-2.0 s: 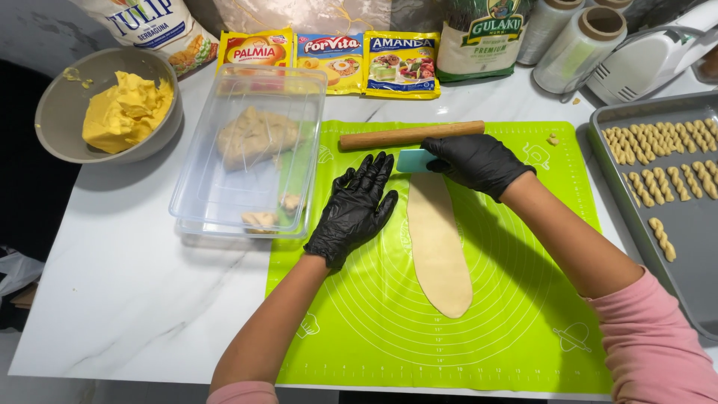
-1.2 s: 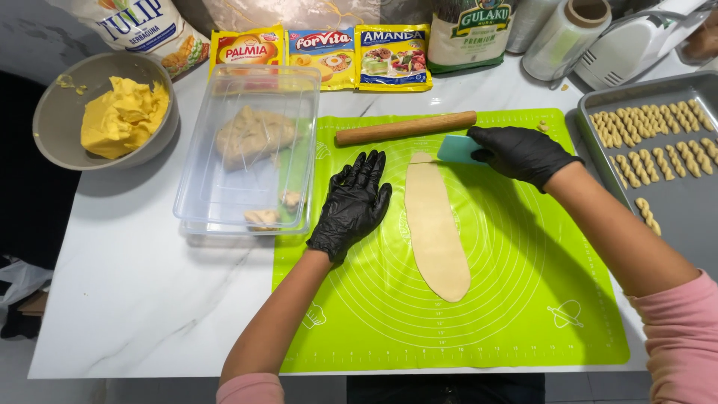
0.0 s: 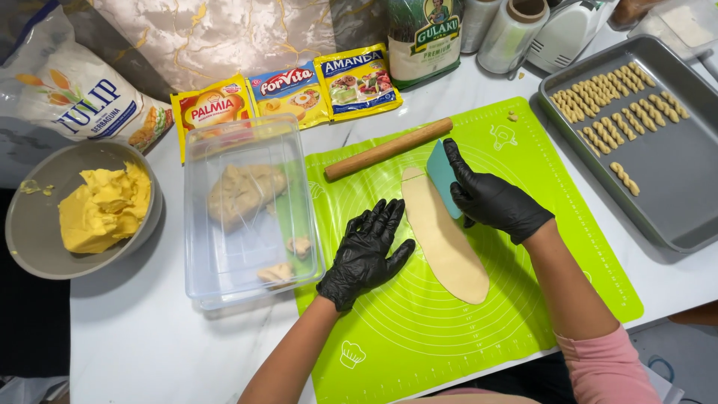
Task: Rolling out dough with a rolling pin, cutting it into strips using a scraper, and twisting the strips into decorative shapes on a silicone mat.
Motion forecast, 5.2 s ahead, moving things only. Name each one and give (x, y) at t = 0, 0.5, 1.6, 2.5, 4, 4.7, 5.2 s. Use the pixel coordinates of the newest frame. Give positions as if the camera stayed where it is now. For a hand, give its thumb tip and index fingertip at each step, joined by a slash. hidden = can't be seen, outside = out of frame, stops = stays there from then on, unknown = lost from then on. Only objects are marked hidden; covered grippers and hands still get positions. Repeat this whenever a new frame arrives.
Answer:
blue plastic dough scraper: (442, 177) (439, 179) (436, 178) (441, 186) (458, 217) (470, 238) (481, 264)
left hand: (411, 246)/(401, 205) (411, 245)/(402, 205) (421, 256)/(427, 226) stops
right hand: (453, 204)/(447, 160) (450, 200)/(444, 161) (443, 227)/(436, 189) (450, 226)/(444, 181) (467, 271)/(462, 226) (481, 284)/(476, 234) (493, 313)/(484, 260)

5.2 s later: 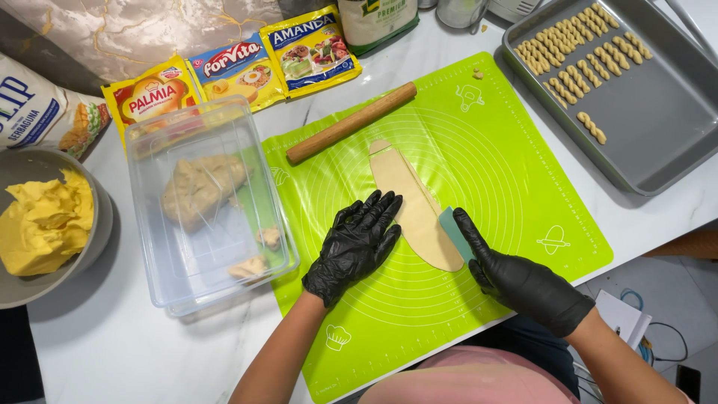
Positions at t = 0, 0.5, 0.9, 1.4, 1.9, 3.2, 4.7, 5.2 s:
blue plastic dough scraper: (454, 235) (452, 235) (479, 273) (395, 166) (377, 168) (378, 156) (411, 238) (493, 262)
left hand: (394, 232)/(400, 200) (396, 229)/(399, 198) (391, 228)/(384, 190) (390, 230)/(372, 189) (388, 229)/(373, 186) (386, 228)/(380, 191) stops
right hand: (470, 281)/(457, 229) (470, 279)/(453, 229) (502, 310)/(475, 269) (407, 199)/(398, 147) (396, 205)/(389, 161) (442, 218)/(435, 183) (436, 288)/(424, 236) (519, 294)/(508, 244)

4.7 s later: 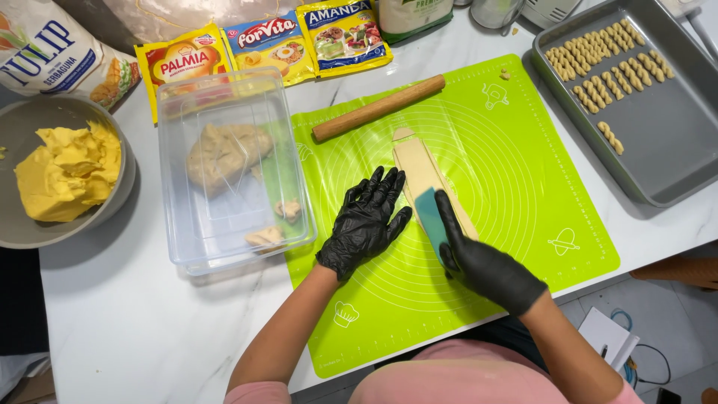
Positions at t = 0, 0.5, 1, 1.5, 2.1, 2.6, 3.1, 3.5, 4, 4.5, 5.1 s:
blue plastic dough scraper: (431, 222) (513, 252) (495, 238) (462, 230) (450, 235) (449, 235) (435, 245) (520, 177) (531, 171) stops
dough trimmings: hidden hidden hidden (461, 247) (461, 247) (461, 247) (461, 247) (461, 247) (458, 244) (486, 218) (464, 205)
right hand: (451, 272)/(445, 221) (533, 285)/(526, 236) (514, 241)/(497, 229) (486, 224)/(476, 217) (466, 238)/(446, 217) (469, 236)/(448, 216) (458, 240)/(440, 225) (523, 197)/(518, 166) (456, 264)/(462, 232) (492, 234)/(495, 225) (469, 214)/(468, 207)

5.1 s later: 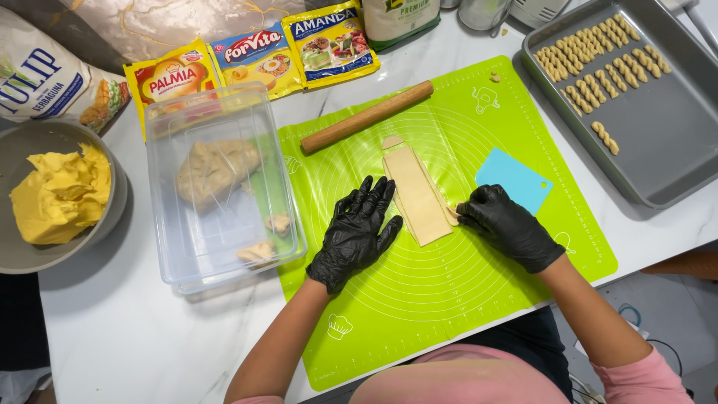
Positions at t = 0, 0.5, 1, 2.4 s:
dough trimmings: (454, 214) (429, 116) (392, 85) (424, 133)
left hand: (398, 222)/(394, 185) (397, 224)/(390, 185) (396, 222)/(386, 184) (399, 225)/(375, 174)
right hand: (462, 222)/(461, 214) (442, 115)/(442, 103) (409, 80)/(407, 72) (413, 140)/(401, 118)

